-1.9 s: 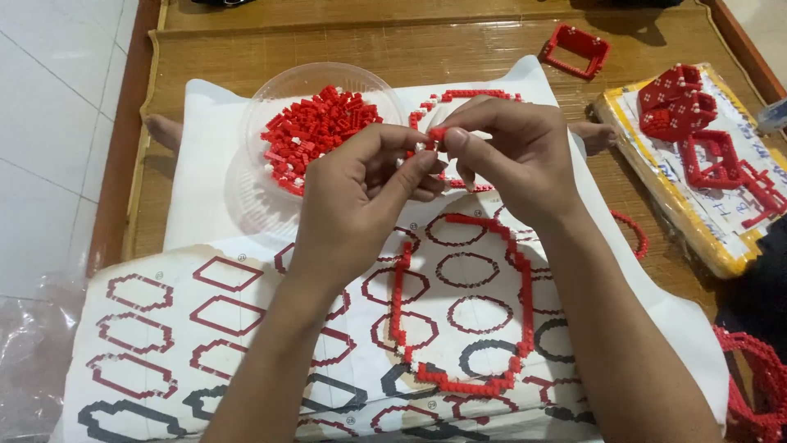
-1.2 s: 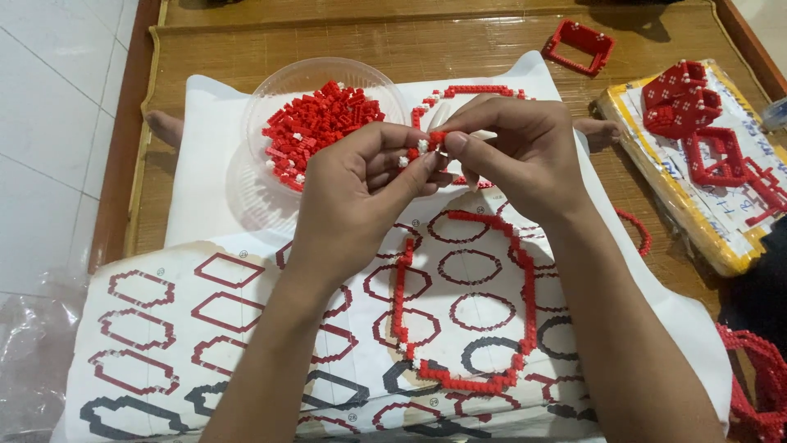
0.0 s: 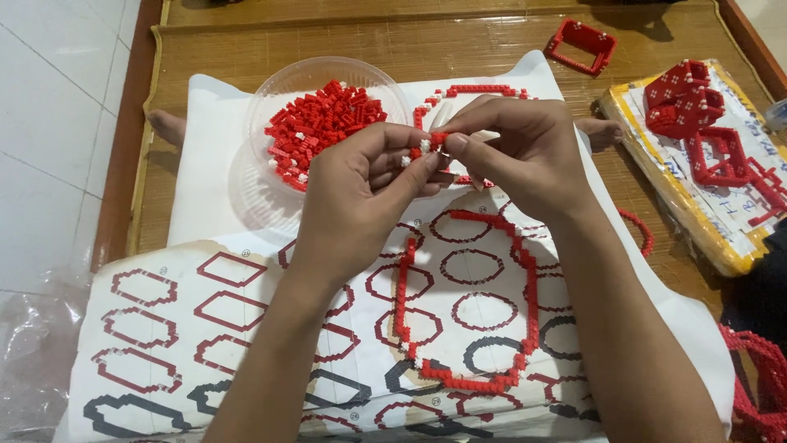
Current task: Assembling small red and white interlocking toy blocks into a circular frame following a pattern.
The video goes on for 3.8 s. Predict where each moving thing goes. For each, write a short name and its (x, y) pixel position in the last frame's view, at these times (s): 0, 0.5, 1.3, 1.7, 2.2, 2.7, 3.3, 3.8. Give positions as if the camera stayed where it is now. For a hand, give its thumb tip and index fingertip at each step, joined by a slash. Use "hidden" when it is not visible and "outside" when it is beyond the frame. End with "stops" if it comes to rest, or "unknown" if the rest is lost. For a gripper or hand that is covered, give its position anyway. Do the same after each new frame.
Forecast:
short red and white block segment: (427, 145) (427, 148) (425, 153) (436, 147) (439, 148) (441, 147) (444, 152) (454, 147)
left hand: (437, 162)/(433, 148) (439, 162)/(436, 153) (417, 134)/(439, 153) (431, 143)/(441, 153) (436, 149)/(441, 160) (433, 147)/(439, 158) (435, 148)/(445, 162) (449, 164)/(450, 165)
right hand: (449, 142)/(442, 135) (441, 145)/(443, 143) (451, 134)/(448, 138) (452, 143)/(451, 142) (453, 147)/(453, 149) (453, 148)/(453, 144) (457, 149)/(462, 151) (472, 134)/(462, 130)

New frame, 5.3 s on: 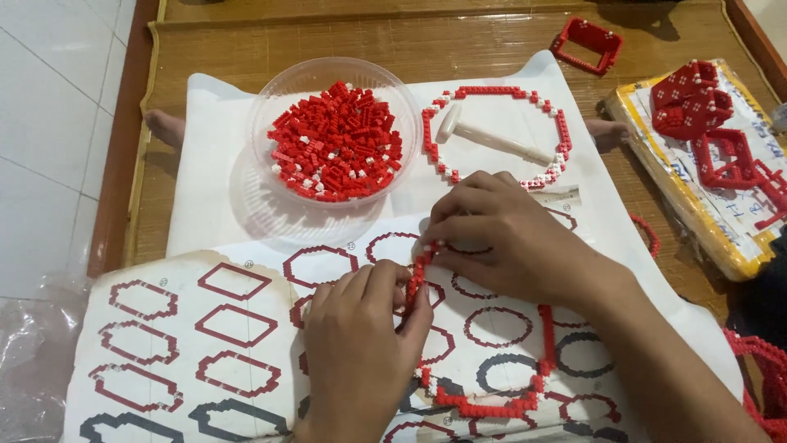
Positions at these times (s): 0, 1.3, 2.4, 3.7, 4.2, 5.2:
left hand: (420, 289)/(406, 293) (416, 285)/(418, 257) stops

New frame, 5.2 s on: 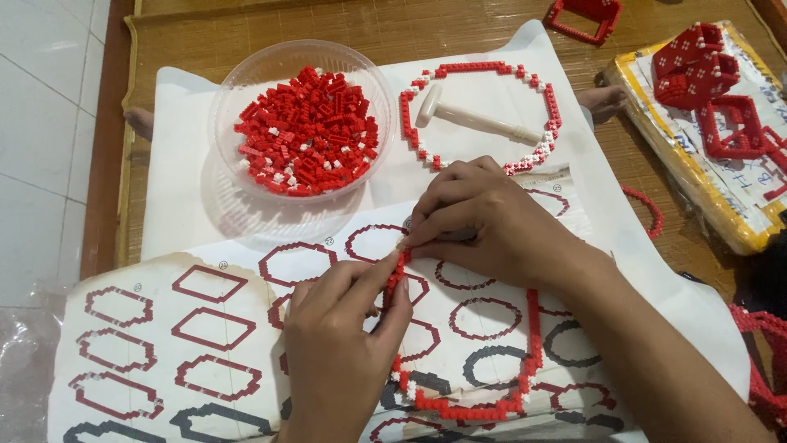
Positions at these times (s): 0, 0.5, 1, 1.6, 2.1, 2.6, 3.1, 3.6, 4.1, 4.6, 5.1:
short red and white block segment: (403, 257) (402, 258) (405, 255) (406, 255) (407, 254) (409, 253) (418, 245) (405, 247) (403, 246) (396, 251) (397, 252)
left hand: (396, 280)/(398, 252) (399, 280)/(397, 254) (401, 273)/(400, 264) (394, 281)/(400, 257) (381, 304)/(397, 279) (400, 294)/(395, 272) (413, 262)/(415, 247) (397, 265)/(394, 260) (395, 264)/(389, 258) (395, 264)/(388, 244) (399, 265)/(390, 236)
right hand: (413, 254)/(406, 248) (413, 254)/(405, 250) (412, 256)/(405, 251) (415, 254)/(415, 253) (412, 255)/(411, 252) (452, 174)/(434, 159) (446, 177)/(431, 162) (426, 243)/(418, 233) stops

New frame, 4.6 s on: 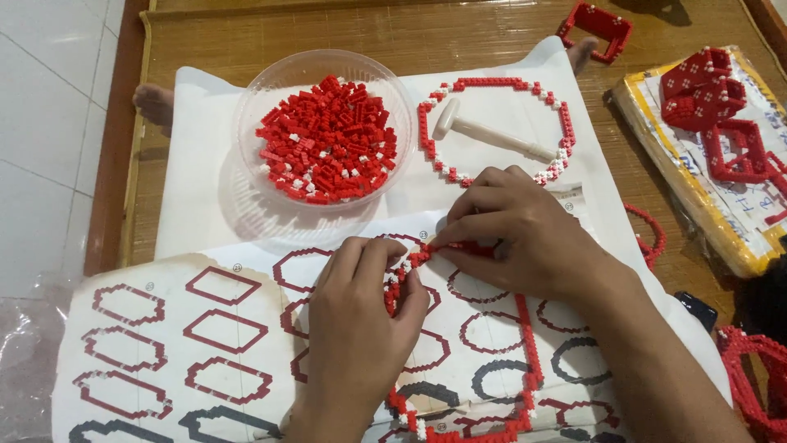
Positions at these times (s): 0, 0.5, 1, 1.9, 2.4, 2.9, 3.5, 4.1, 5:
large red and white block ring frame: (462, 343) (463, 343) (462, 345) (460, 352) (456, 342) (461, 345) (457, 351) (459, 350) (388, 223)
left hand: (409, 274)/(403, 254) (413, 275)/(405, 246) (411, 272)/(412, 251) (409, 275)/(403, 260) (408, 271)/(402, 253) (405, 271)/(406, 244) (405, 273)/(407, 251) (410, 273)/(404, 239) (271, 224)/(280, 213)
right hand: (437, 253)/(431, 246) (443, 253)/(430, 249) (481, 186)/(467, 184) (463, 228)/(464, 216) unknown

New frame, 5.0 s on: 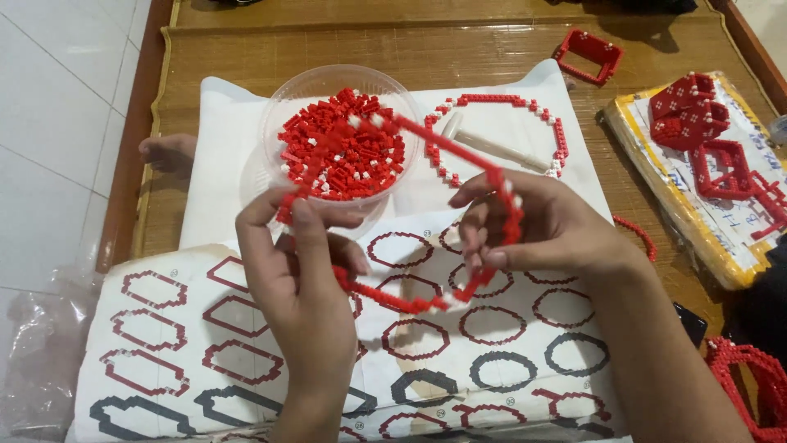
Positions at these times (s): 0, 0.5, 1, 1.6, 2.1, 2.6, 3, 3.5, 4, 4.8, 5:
large red and white block ring frame: (400, 212) (462, 86) (460, 57) (451, 41) (445, 27) (444, 31) (440, 29) (435, 31) stops
left hand: (301, 207)/(307, 200) (355, 130)/(353, 120) (362, 87)/(360, 99) (346, 79)/(347, 88) (340, 68)/(342, 71) (349, 66)/(348, 73) (341, 61)/(342, 64) (339, 63)/(335, 63) (344, 67)/(342, 67) (333, 66)/(335, 64) (335, 66)/(336, 64)
right hand: (488, 265)/(452, 205) (578, 76)/(562, 39) (570, 48)/(570, 28) (577, 48)/(556, 21) (548, 67)/(553, 39) (542, 68)/(543, 41) (544, 68)/(548, 40) (539, 70)/(541, 40) (538, 72)/(540, 43) (537, 75)/(539, 46) (539, 76)/(543, 48)

